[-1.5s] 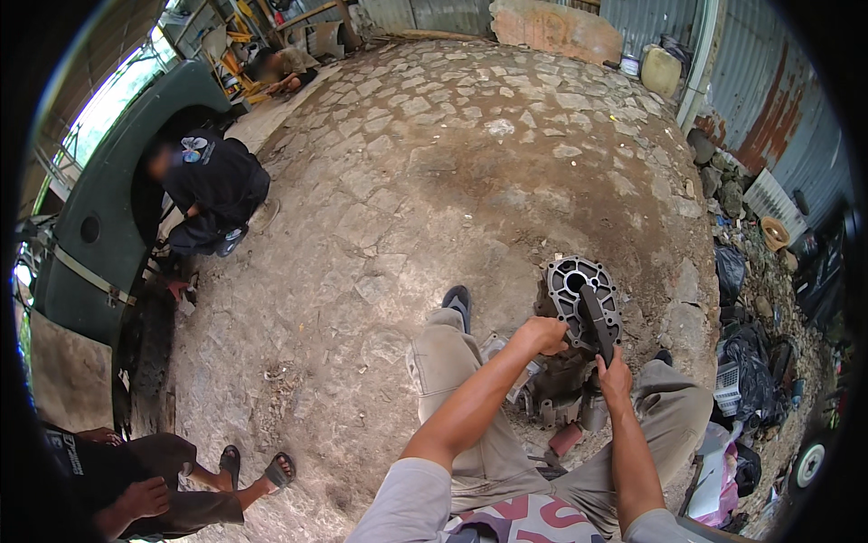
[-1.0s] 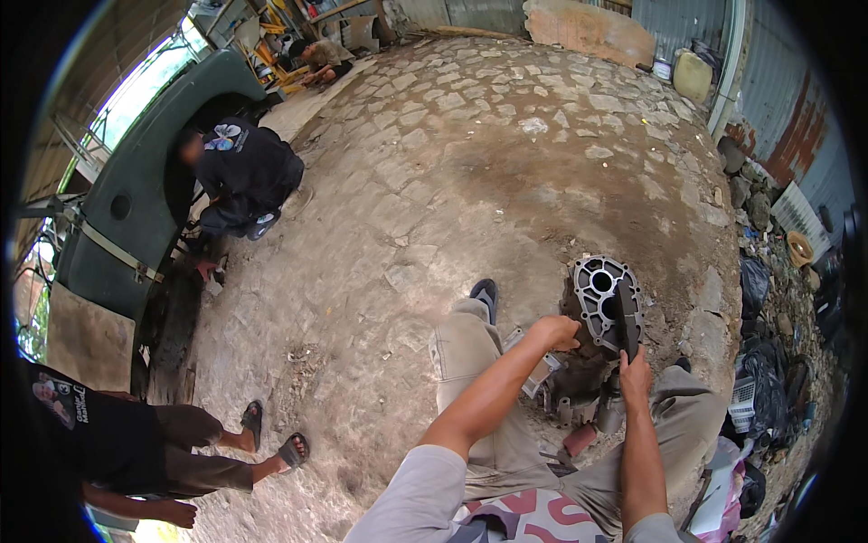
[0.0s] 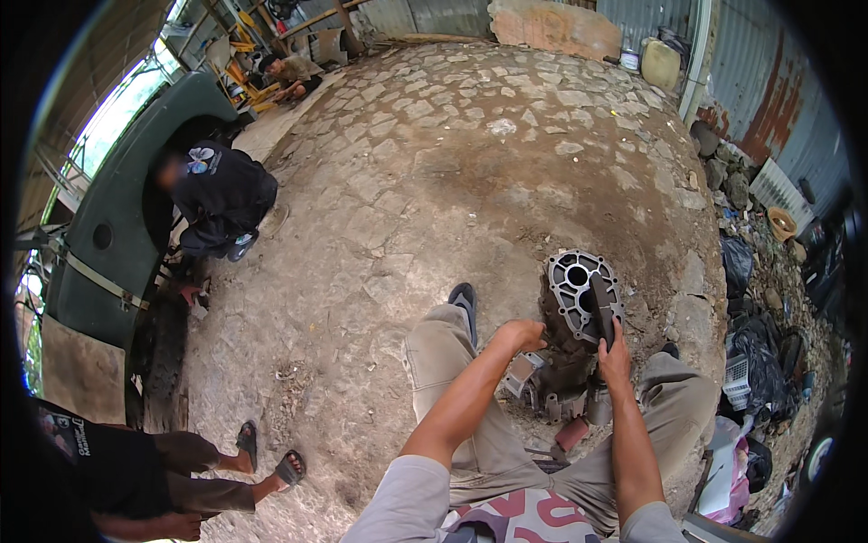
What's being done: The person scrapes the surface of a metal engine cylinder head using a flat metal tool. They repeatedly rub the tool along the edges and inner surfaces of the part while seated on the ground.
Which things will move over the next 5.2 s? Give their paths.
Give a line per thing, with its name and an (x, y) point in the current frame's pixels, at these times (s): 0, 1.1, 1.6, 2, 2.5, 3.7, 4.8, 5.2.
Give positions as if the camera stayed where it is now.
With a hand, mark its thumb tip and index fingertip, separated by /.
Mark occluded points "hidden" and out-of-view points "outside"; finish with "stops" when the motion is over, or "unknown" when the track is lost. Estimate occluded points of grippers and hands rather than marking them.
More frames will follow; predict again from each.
left hand: (544, 345)/(538, 333) (551, 349)/(546, 334) (558, 349)/(556, 330) (551, 348)/(544, 335) (550, 349)/(550, 329) (553, 347)/(553, 328) (554, 351)/(551, 335) (552, 351)/(549, 335)

